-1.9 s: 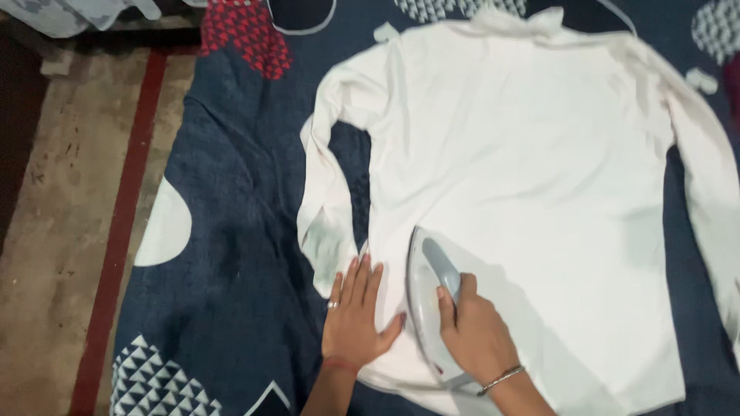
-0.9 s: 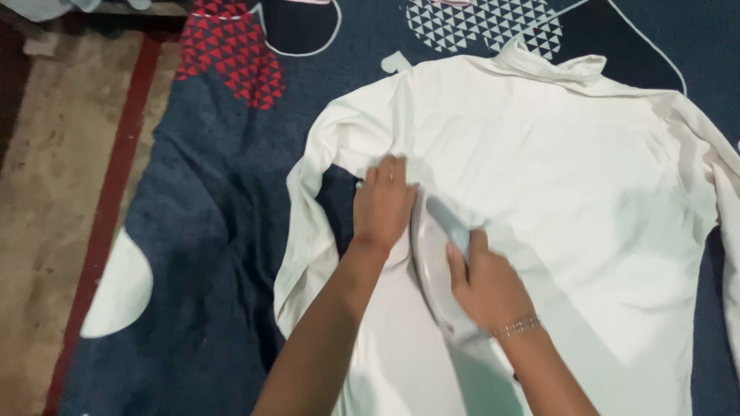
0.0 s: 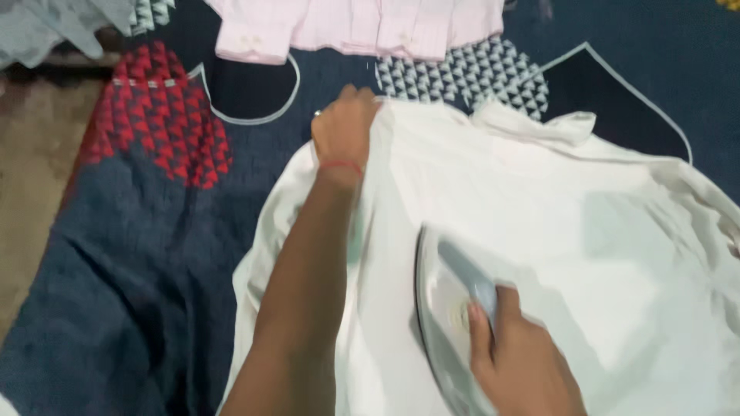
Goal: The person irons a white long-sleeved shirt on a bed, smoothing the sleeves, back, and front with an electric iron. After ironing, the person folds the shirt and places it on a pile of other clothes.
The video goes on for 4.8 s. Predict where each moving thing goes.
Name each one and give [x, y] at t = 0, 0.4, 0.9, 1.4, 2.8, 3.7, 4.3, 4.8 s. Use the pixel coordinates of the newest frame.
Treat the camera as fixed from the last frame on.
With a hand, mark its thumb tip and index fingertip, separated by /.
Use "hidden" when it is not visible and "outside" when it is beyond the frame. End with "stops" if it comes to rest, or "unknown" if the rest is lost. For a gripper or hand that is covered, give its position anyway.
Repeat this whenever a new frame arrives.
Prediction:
white and grey electric iron: [460, 318] [479, 214] [530, 195] [617, 182] outside outside [455, 415] outside
white long-sleeved shirt: [532, 289] [522, 326] stops
left hand: [381, 104]/[369, 106] [436, 181]/[434, 150] [479, 224]/[465, 173] [482, 223]/[469, 174] outside/[461, 362] outside/[444, 389] outside/[347, 402] outside/[325, 393]
right hand: [475, 309]/[499, 292] [487, 182]/[512, 186] [538, 159]/[558, 170] [652, 137]/[666, 154] outside [611, 394]/[629, 387] [468, 398]/[491, 392] outside

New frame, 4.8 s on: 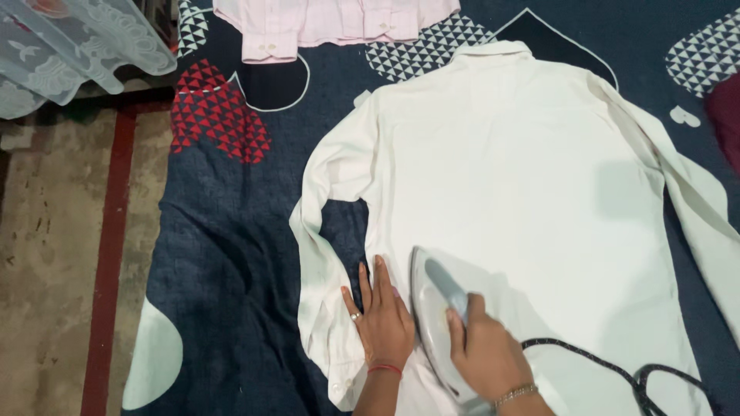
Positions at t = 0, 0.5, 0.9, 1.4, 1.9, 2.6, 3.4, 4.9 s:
white and grey electric iron: [446, 324] [548, 320] [635, 282] outside outside outside outside outside
white long-sleeved shirt: [515, 237] [515, 237] [515, 237] [515, 237] [515, 237] [487, 250] [484, 250] [472, 296]
left hand: [393, 294]/[378, 258] [416, 286]/[383, 256] [437, 292]/[397, 257] [570, 345]/[558, 307] [591, 341]/[579, 302] [624, 270]/[627, 255] [626, 280]/[609, 262] [531, 236]/[521, 221]
right hand: [452, 311]/[468, 307] [554, 306]/[574, 310] [618, 250]/[638, 257] [713, 264]/[726, 266] outside outside outside [593, 341]/[581, 315]

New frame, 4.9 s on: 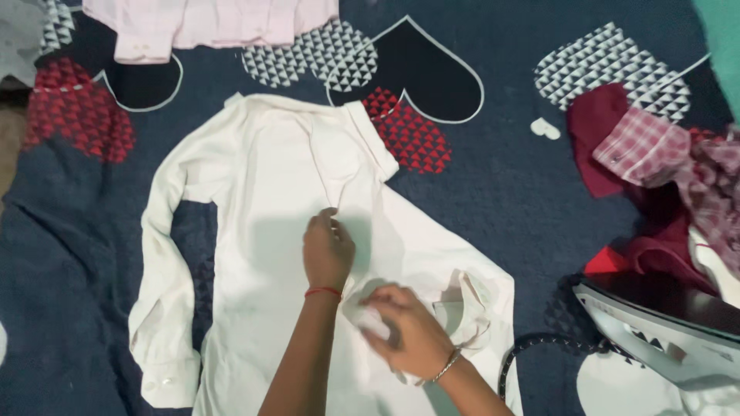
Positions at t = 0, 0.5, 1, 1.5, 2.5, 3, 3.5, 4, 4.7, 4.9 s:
white long-sleeved shirt: [312, 289] [307, 288] [323, 387] hidden hidden hidden hidden [348, 398] [393, 224] [398, 200]
left hand: [350, 227]/[343, 211] [343, 205]/[341, 195] unknown
right hand: [370, 334]/[366, 307] [413, 310]/[392, 293] [439, 307]/[435, 279] outside unknown

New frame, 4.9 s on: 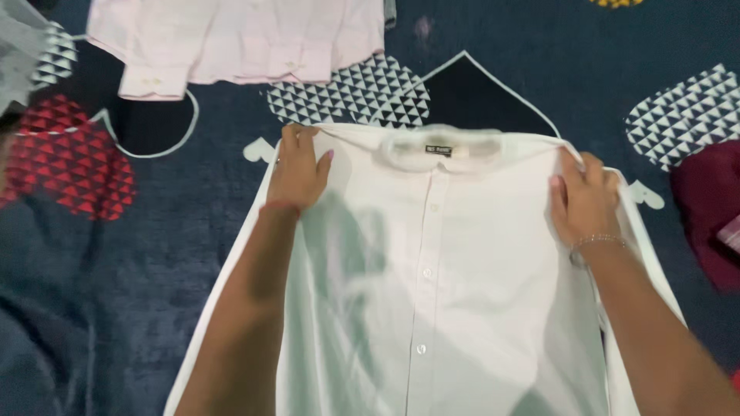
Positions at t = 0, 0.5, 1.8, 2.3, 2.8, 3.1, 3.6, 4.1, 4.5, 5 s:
white long-sleeved shirt: [434, 295] [424, 302] [429, 302] [435, 304] [435, 304] [435, 304] [417, 363] [395, 393] outside outside
left hand: [330, 156]/[317, 131] [435, 197]/[447, 183] [231, 208]/[224, 209] [393, 188]/[382, 156] [319, 313]/[296, 277] outside/[239, 405] outside outside outside outside
right hand: [554, 185]/[559, 156] [602, 207]/[613, 190] [398, 289]/[437, 235] [395, 288]/[430, 232] [402, 290]/[438, 236] [387, 340]/[413, 270] outside outside outside outside

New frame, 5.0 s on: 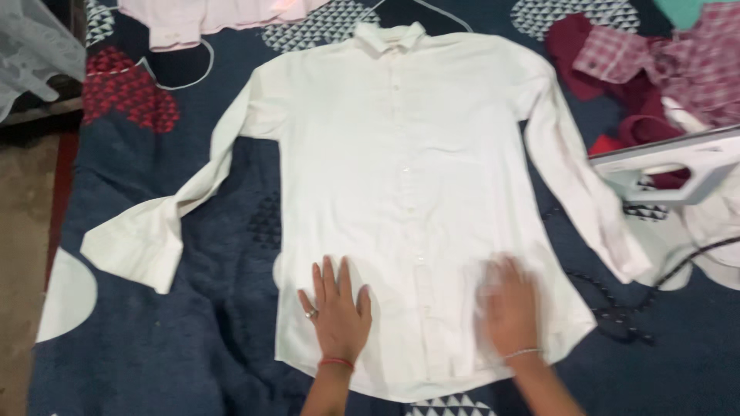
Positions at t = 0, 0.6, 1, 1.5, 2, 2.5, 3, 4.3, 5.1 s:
white and grey electric iron: [665, 171] [665, 171] [665, 171] [665, 171] [665, 171] [676, 177] outside [566, 295] [579, 388]
white long-sleeved shirt: [407, 202] [436, 221] [441, 228] [429, 221] [418, 210] stops
left hand: [366, 291]/[345, 261] [582, 351]/[579, 343] [537, 357]/[540, 347] [473, 380]/[488, 348] [500, 319]/[486, 292] [523, 318]/[492, 263] [511, 313]/[491, 277] [475, 315]/[450, 274] [456, 337]/[430, 290]
right hand: [486, 287]/[491, 258] [663, 346]/[680, 341] [625, 363]/[623, 346] [589, 331]/[571, 321] [619, 303]/[612, 298] [678, 203]/[692, 201] outside [578, 263]/[598, 260] [589, 355]/[605, 375]

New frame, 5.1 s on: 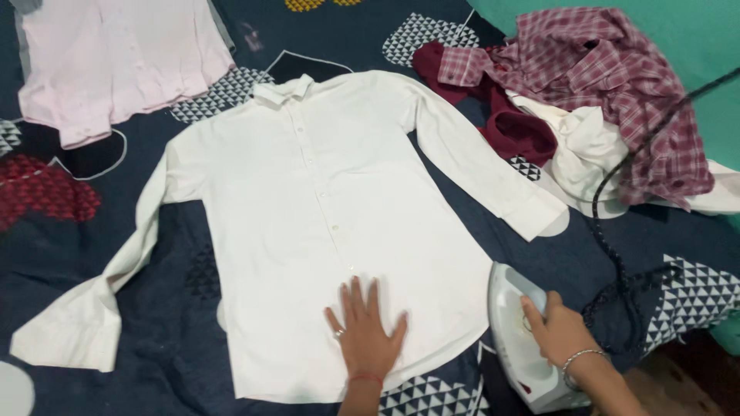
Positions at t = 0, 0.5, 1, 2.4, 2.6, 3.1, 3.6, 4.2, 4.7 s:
white and grey electric iron: [527, 335] [460, 262] [482, 244] [432, 327] [430, 294] [487, 296] [478, 356] [340, 329] [302, 316]
left hand: [407, 318]/[375, 281] [425, 363]/[405, 312] [405, 342]/[396, 304] [357, 323]/[332, 288] [355, 325]/[331, 289] [355, 328]/[331, 291] [338, 330]/[318, 300] [246, 330]/[244, 342] [242, 337]/[242, 347]
right hand: [523, 301]/[546, 317] [452, 234]/[475, 244] [484, 214]/[509, 222] [424, 304]/[450, 301] [423, 266]/[449, 272] [489, 266]/[514, 274] [478, 342]/[506, 339] [331, 307]/[359, 301] [291, 298]/[322, 292]

